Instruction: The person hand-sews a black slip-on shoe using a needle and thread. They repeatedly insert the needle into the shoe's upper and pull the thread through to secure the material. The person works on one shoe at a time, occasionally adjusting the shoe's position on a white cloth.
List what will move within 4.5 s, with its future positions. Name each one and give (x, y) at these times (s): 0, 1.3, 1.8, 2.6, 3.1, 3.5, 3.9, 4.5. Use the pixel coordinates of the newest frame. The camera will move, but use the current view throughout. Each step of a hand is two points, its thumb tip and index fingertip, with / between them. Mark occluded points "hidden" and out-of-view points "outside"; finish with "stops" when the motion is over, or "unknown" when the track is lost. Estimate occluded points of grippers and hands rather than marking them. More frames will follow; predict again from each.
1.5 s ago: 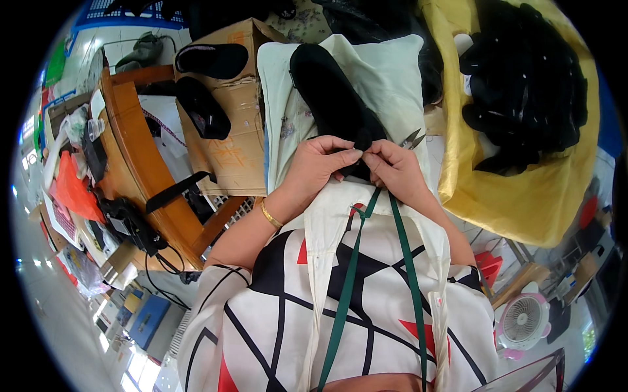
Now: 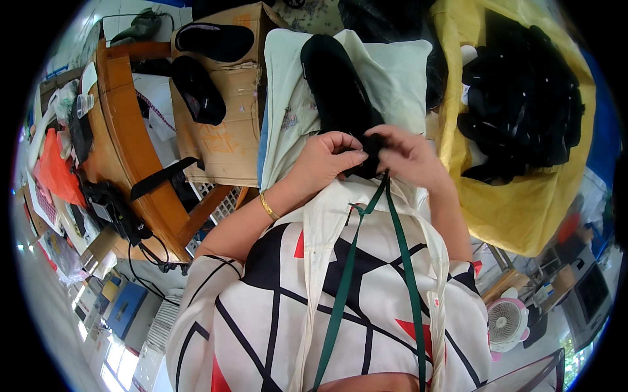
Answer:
black slip-on shoe: (341, 98) (336, 110) (336, 112) (336, 111) (337, 110) (336, 109) (336, 110) (339, 104)
sewing needle with black thread: hidden (361, 158) (419, 234) (339, 153) (337, 153) (333, 155) (320, 151) (319, 145)
left hand: (362, 156)/(361, 151) (335, 172)/(338, 159) (322, 166)/(331, 160) (323, 171)/(329, 164) (319, 172)/(329, 164) (322, 170)/(325, 162) (320, 174)/(330, 165) (323, 173)/(334, 163)
right hand: (382, 150)/(371, 127) (365, 160)/(366, 168) (434, 233)/(432, 235) (354, 160)/(348, 152) (353, 159)/(346, 152) (344, 154)/(340, 151) (335, 148)/(337, 141) (327, 141)/(330, 139)

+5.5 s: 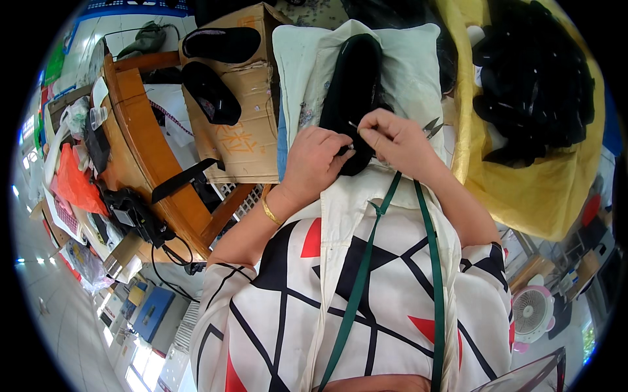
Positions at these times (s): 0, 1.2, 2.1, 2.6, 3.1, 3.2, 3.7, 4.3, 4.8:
black slip-on shoe: (351, 100) (351, 100) (351, 98) (349, 95) (352, 90) (357, 81) (346, 135) (348, 114) (349, 87)
sewing needle with black thread: (354, 125) (351, 148) (337, 135) (336, 138) (317, 133) (315, 112) (303, 57) (364, 32) (414, 19)
left hand: (348, 153)/(346, 143) (335, 154)/(337, 146) (335, 160)/(340, 145) (332, 160)/(341, 146) (336, 161)/(342, 150) (336, 161)/(341, 149) (339, 155)/(339, 144) (343, 148)/(331, 143) (320, 146)/(299, 138)
right hand: (368, 133)/(365, 131) (364, 156)/(362, 150) (345, 138)/(350, 134) (346, 137)/(347, 134) (327, 137)/(332, 133) (323, 119)/(329, 118) (306, 60)/(305, 78) (358, 32)/(340, 37) (441, 37)/(425, 24)

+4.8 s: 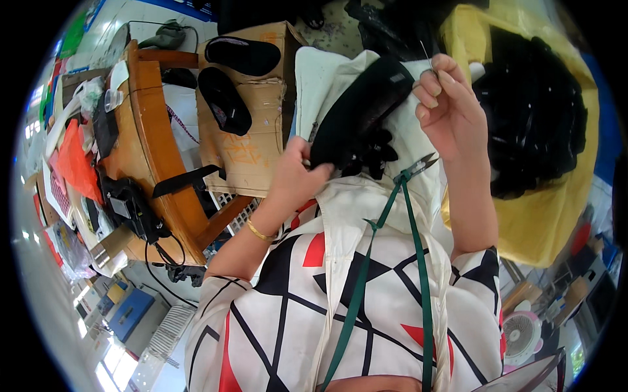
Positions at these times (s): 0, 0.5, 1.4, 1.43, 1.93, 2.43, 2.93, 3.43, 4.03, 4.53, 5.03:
black slip-on shoe: (359, 112) (326, 131) (329, 120) (329, 120) (329, 118) (329, 120) (328, 110) (329, 113) (323, 128) stops
sewing needle with black thread: (428, 57) (435, 95) (338, 111) (340, 111) (355, 75) (367, 94) (306, 152) (312, 128) (318, 103) stops
left hand: (327, 164)/(308, 154) (303, 76)/(309, 64) (309, 94)/(304, 100) (309, 95)/(304, 101) (305, 85)/(302, 96) (304, 91)/(297, 99) (325, 73)/(304, 94) (320, 88)/(298, 88) (303, 99)/(302, 96) stops
right hand: (448, 74)/(436, 62) (455, 85)/(447, 91) (343, 112)/(356, 108) (346, 112)/(360, 108) (370, 57)/(359, 63) (377, 79)/(368, 91) (315, 162)/(307, 154) (318, 183)/(309, 169) (329, 113)/(330, 113) (330, 115)/(328, 111) (323, 115)/(326, 110)

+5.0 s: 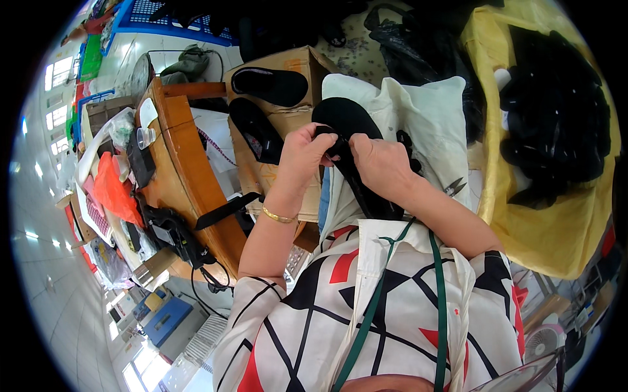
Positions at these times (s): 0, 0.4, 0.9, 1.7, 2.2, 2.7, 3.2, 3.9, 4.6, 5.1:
black slip-on shoe: (353, 167) (359, 164) (356, 163) (371, 164) (372, 160) (379, 164) (364, 168) (348, 188) (381, 218) (381, 218)
sewing needle with black thread: (348, 143) (350, 139) (349, 137) (354, 111) (426, 102) (372, 92) (363, 125) (363, 135) (429, 181) (412, 177)
left hand: (333, 135)/(335, 136) (332, 134)/(335, 136) (332, 130)/(335, 135) (339, 133)/(339, 137) (338, 131)/(336, 134) (344, 145)/(341, 130) (342, 142)/(345, 126) (371, 111)/(365, 105) (392, 165)/(385, 158) (387, 189)/(377, 190)
right hand: (356, 151)/(358, 146) (368, 149)/(366, 142) (360, 144)/(360, 139) (356, 94)/(355, 105) (427, 108)/(427, 97) (379, 85)/(382, 89) (380, 100)/(380, 114) (395, 107)/(383, 125) (434, 180)/(436, 180) (423, 185)/(420, 181)

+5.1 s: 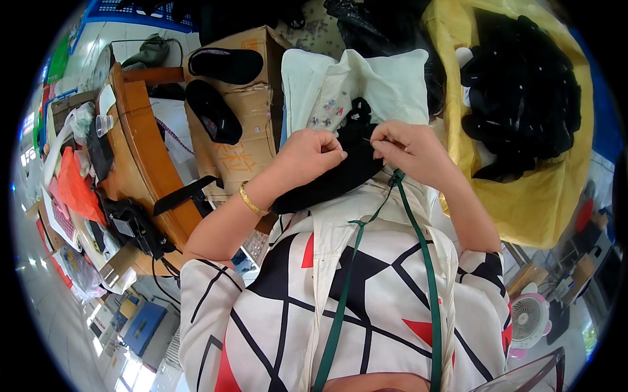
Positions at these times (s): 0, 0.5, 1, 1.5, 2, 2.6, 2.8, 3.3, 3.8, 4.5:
black slip-on shoe: (334, 179) (334, 179) (334, 179) (334, 179) (334, 179) (334, 179) (334, 179) (334, 179) (348, 174) (355, 176)
sewing needle with black thread: (368, 140) (351, 144) (344, 151) (386, 124) (397, 143) (372, 242) (356, 148) (345, 150) (390, 123) (424, 109)
left hand: (343, 156)/(334, 159) (345, 150)/(342, 152) (344, 154)/(344, 155) (343, 156)/(325, 157) (356, 154)/(342, 140) (361, 154)/(354, 161) (350, 151)/(346, 159) (350, 153)/(348, 155) (350, 156)/(347, 155) (360, 155)/(357, 150)
right hand: (380, 147)/(377, 143) (365, 141)/(366, 142) (349, 149)/(349, 148) (389, 129)/(391, 131) (403, 150)/(401, 148) (382, 237)/(380, 238) (371, 152)/(373, 149) (357, 151)/(358, 148) (391, 118)/(391, 123) (440, 82)/(434, 85)

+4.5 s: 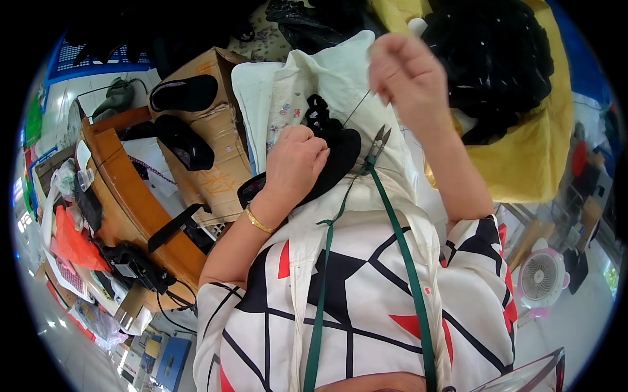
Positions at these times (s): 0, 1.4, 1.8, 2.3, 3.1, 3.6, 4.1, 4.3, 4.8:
black slip-on shoe: (322, 174) (317, 177) (317, 177) (317, 177) (288, 137) (286, 133) (284, 134) (286, 138) (336, 95)
sewing needle with black thread: (369, 90) (360, 107) (360, 107) hidden hidden hidden hidden hidden hidden
metal thread snips: (377, 147) (339, 145) (352, 133) hidden hidden hidden hidden hidden (380, 144)
left hand: (325, 152)/(321, 148) (320, 142)/(320, 142) (319, 143)/(318, 146) (322, 162)/(318, 161) (308, 165)/(304, 148) (314, 151)/(306, 150) (312, 147)/(304, 157) (293, 139)/(293, 149) (311, 125)/(306, 112)
right hand: (377, 57)/(373, 62) (339, 152)/(354, 148) (351, 143)/(363, 137) (339, 113)/(336, 122) (345, 122)/(347, 126) (335, 117)/(338, 124) (335, 119)/(334, 126) (323, 115)/(327, 123) (395, 92)/(387, 90)

